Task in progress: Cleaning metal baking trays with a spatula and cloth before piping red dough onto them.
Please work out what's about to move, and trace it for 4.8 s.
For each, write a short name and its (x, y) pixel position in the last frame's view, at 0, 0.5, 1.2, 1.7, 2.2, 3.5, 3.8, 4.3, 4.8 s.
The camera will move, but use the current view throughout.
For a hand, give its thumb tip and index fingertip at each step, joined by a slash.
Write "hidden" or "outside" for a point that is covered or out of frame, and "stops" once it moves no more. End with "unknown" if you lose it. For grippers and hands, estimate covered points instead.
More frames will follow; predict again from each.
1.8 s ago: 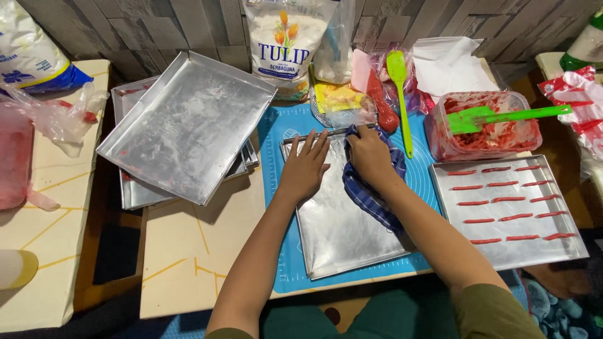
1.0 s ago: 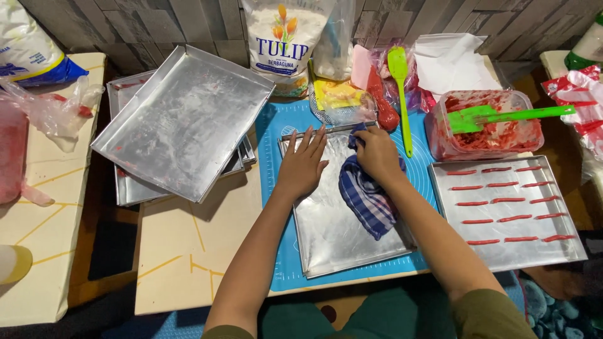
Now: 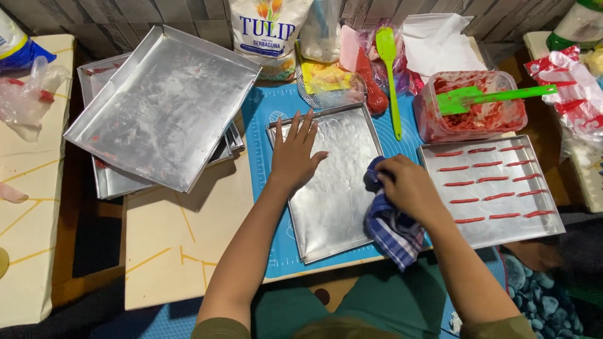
metal baking tray: (331, 183) (330, 182) (329, 184) (331, 183) (336, 108) (344, 104) (329, 146) (330, 131) (321, 123)
blue plaid cloth: (391, 221) (393, 212) (390, 211) (401, 240) (409, 243) (401, 235) (404, 240) (393, 216) (387, 209)
left hand: (328, 150)/(316, 123) (332, 154)/(318, 124) (327, 151)/(323, 129) (284, 161)/(272, 165) (270, 132)/(241, 125) (270, 143)/(263, 141) (258, 141)/(261, 146) (269, 134)/(269, 135) (281, 143)/(250, 120)
right hand: (379, 177)/(375, 170) (366, 225)/(356, 232) (357, 224)/(352, 223) (414, 203)/(410, 195) (431, 208)/(430, 199) (387, 207)/(386, 184) (409, 217)/(404, 204) (373, 185)/(367, 173) (370, 176)/(366, 162)

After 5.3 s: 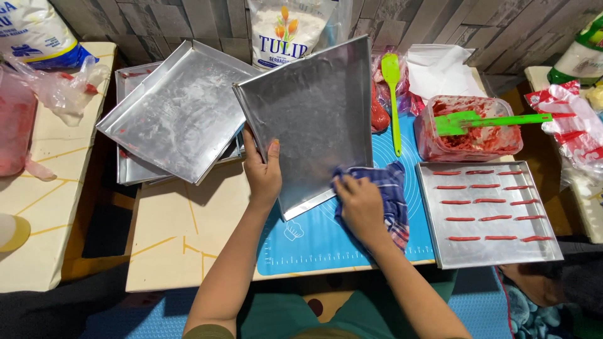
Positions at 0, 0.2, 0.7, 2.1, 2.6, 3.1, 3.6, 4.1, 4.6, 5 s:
metal baking tray: (309, 126) (311, 126) (317, 125) (324, 126) (331, 129) (334, 127) (331, 127) (323, 134) stops
blue plaid cloth: (379, 202) (376, 201) (345, 209) (373, 220) (372, 219) (364, 219) (371, 225) (364, 233) (358, 146) (358, 196)
left hand: (275, 147)/(248, 127) (277, 147)/(251, 127) (277, 150)/(252, 129) (281, 151)/(258, 130) (284, 154)/(261, 133) (286, 157)/(262, 135) (284, 156)/(260, 135) (279, 152)/(255, 128) (282, 154)/(260, 132) (282, 154)/(258, 134)
right hand: (345, 192)/(334, 182) (343, 188)/(333, 174) (297, 221)/(286, 219) (363, 184)/(363, 173) (348, 213)/(339, 213) (338, 195)/(333, 188) (364, 188)/(360, 178) (346, 197)/(341, 191) (368, 100)/(376, 86) (361, 171)/(366, 171)

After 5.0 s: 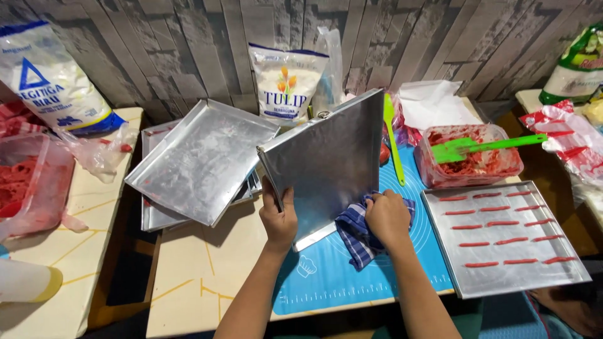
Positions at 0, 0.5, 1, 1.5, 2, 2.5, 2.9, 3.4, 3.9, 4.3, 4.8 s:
metal baking tray: (324, 168) (316, 165) (275, 147) (120, 166) (177, 141) (266, 158) (365, 222) (358, 239) (351, 236) (348, 236) (343, 244)
blue plaid cloth: (366, 227) (339, 251) (383, 230) (355, 188) (317, 173) (282, 160) (282, 160) (282, 160) (287, 143) stops
left hand: (289, 192)/(266, 175) (281, 187)/(260, 170) (247, 189)/(212, 187) (145, 231)/(116, 248) (173, 204)/(133, 222) (225, 180)/(185, 176) (303, 190)/(317, 189) (306, 181)/(298, 174) (295, 158)/(301, 145) (305, 166)/(304, 156) (304, 183)/(309, 176)
right hand: (367, 202)/(373, 201) (315, 278)/(314, 276) (350, 268)/(367, 215) (362, 189)/(375, 156) (287, 171)/(283, 151) (366, 128)/(348, 119) (410, 205)/(416, 179) (397, 220)/(398, 196) (390, 217)/(392, 194) (385, 220)/(387, 194) (379, 194)/(377, 171)

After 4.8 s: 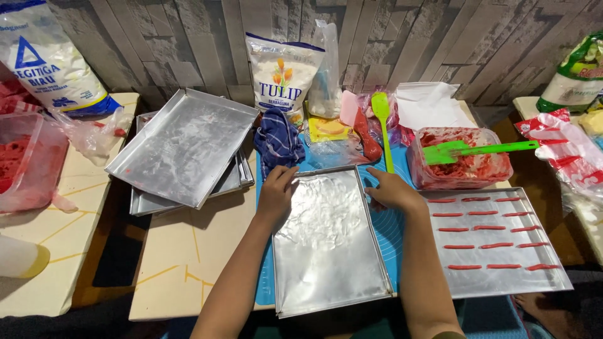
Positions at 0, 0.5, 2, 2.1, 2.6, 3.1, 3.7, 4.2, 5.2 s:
piping bag of red dough: (367, 137) (363, 125) (339, 153) (342, 153) (346, 160) (350, 148) (340, 152) (336, 150) (335, 143)
left hand: (293, 176)/(299, 170) (291, 169)/(294, 162) (324, 194)/(331, 197) (331, 199)/(332, 211) (334, 212)/(335, 218) (341, 203)/(340, 209) (336, 205)/(330, 214) (335, 204)/(330, 213) (331, 200)/(326, 217)
right hand: (368, 191)/(368, 169) (362, 148)/(374, 131) (337, 176)/(342, 142) (337, 176)/(334, 147) (344, 181)/(339, 168) (346, 180)/(335, 156) (337, 169)/(329, 158) (337, 166)/(332, 147) (340, 167)/(326, 159)

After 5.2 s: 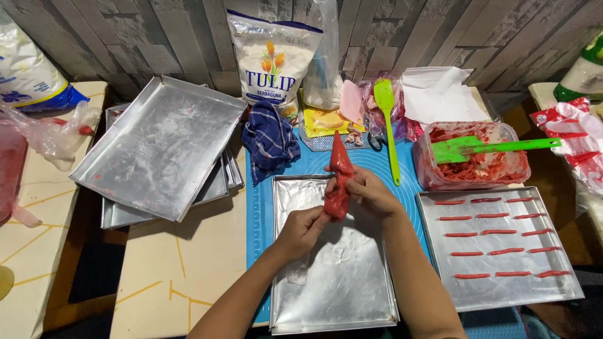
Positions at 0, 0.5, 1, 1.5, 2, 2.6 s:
metal baking tray: (331, 251) (331, 251) (330, 250) (335, 220) (332, 230) (350, 209)
piping bag of red dough: (338, 184) (338, 187) (281, 184) (261, 173) stops
left hand: (328, 213)/(324, 232) (321, 204)/(323, 218) (272, 195)/(288, 191) (251, 183)/(265, 172) (251, 184)/(265, 173) (249, 182)/(258, 172)
right hand: (340, 179)/(324, 165) (346, 182)/(335, 163) (367, 197)/(379, 200) (370, 160)/(374, 162) (369, 199)/(374, 196) (393, 174)/(396, 166)

